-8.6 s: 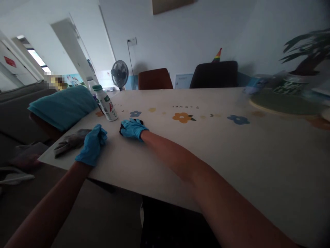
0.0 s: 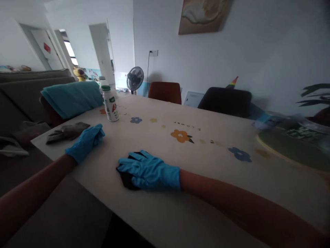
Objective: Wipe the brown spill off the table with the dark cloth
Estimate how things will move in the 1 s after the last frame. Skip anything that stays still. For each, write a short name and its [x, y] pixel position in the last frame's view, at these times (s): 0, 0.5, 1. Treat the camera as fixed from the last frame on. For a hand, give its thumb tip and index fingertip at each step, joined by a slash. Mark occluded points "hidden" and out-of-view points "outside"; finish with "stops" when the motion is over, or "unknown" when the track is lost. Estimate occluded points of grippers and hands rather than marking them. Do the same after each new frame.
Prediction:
dark cloth: [130, 172] [143, 120] [193, 121]
right hand: [128, 182]/[117, 166] [140, 120]/[141, 116] [191, 119]/[194, 116]

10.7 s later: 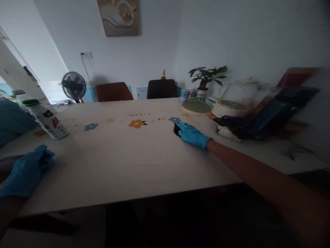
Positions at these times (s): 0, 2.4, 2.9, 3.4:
dark cloth: [178, 130] [158, 159] [193, 147] [142, 134]
right hand: [178, 132]/[176, 124] [160, 169]/[146, 154] [193, 150]/[184, 138] [141, 136]/[138, 128]

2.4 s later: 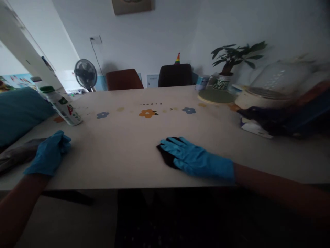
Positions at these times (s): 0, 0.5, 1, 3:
dark cloth: [169, 152] [208, 141] [153, 124] [194, 130]
right hand: [170, 161]/[157, 146] [208, 144]/[198, 131] [151, 127]/[148, 119] [198, 116]/[196, 118]

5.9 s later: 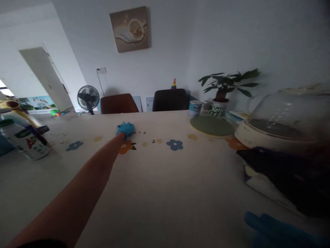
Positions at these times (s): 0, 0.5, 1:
dark cloth: hidden [183, 130] [185, 189]
left hand: [139, 128]/[134, 125] [182, 133]/[189, 131] [184, 205]/[202, 179]

